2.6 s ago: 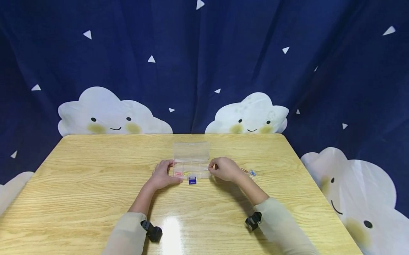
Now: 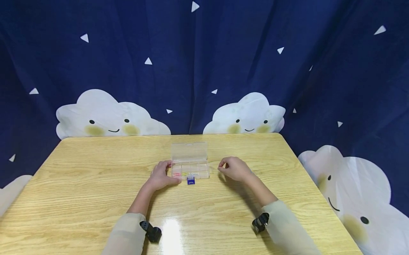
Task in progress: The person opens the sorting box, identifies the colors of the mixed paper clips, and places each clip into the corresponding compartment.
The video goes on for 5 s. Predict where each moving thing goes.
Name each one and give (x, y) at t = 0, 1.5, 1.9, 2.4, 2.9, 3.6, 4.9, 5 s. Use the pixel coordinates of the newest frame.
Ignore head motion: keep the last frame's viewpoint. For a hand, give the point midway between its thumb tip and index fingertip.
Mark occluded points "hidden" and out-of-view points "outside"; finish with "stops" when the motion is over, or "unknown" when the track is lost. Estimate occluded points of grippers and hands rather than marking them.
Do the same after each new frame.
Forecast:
right hand: (221, 169) (249, 175) (254, 178) (255, 178) (254, 179) (254, 178) (250, 174) (249, 174)

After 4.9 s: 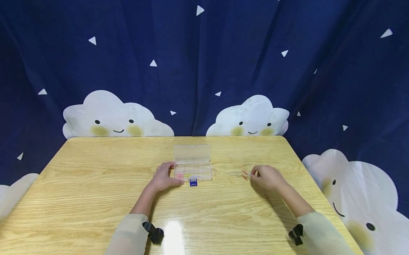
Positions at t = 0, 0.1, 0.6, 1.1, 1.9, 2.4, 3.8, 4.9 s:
white paper clip: (249, 176) (247, 176) (239, 174) (230, 174) (221, 174) (214, 173) (198, 174) (198, 175)
right hand: (253, 176) (252, 176) (245, 176) (235, 176) (226, 175) (219, 174) (204, 172) (224, 168)

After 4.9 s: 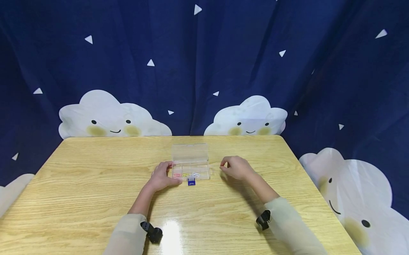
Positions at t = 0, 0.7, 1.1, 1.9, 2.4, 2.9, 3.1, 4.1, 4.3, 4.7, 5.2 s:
blue paper clip: (251, 173) (251, 173) (251, 173) (252, 174) (253, 172) (243, 170) (235, 168) (207, 171) (205, 171) (205, 174) (204, 175)
right hand: (222, 167) (250, 172) (255, 175) (256, 176) (258, 174) (247, 171) (239, 170) (212, 172) (211, 172) stops

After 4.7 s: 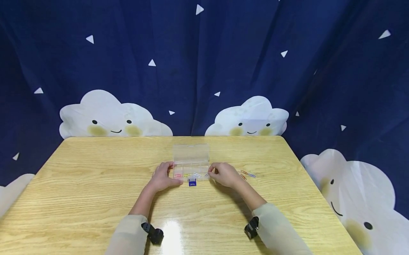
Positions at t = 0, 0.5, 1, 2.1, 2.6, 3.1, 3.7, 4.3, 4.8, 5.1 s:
blue paper clip: (252, 175) (252, 175) (252, 175) (251, 176) (251, 174) (244, 169) (232, 169) (224, 168) (216, 168) (211, 169)
right hand: (210, 173) (209, 173) (211, 172) (256, 176) (256, 176) (249, 171) (235, 171) (228, 169) (221, 169) (217, 170)

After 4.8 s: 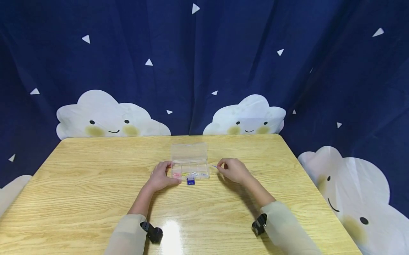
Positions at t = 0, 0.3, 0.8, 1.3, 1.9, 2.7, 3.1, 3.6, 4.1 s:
blue paper clip: (214, 166) (209, 167) (205, 168) (204, 169) (205, 173) stops
right hand: (219, 168) (215, 169) (210, 170) (208, 170) (208, 171) (207, 173) (209, 169) (218, 170) (243, 170)

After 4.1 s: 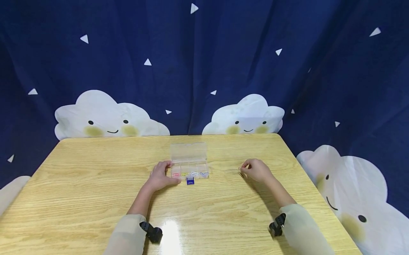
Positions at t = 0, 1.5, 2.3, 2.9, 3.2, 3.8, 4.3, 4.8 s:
red paper clip: (242, 175) (240, 172) (234, 168) (231, 167) (228, 166) (223, 165) (216, 164) (210, 163)
right hand: (243, 169) (244, 174) (239, 170) (234, 169) (232, 167) (226, 166) (219, 165) (214, 165)

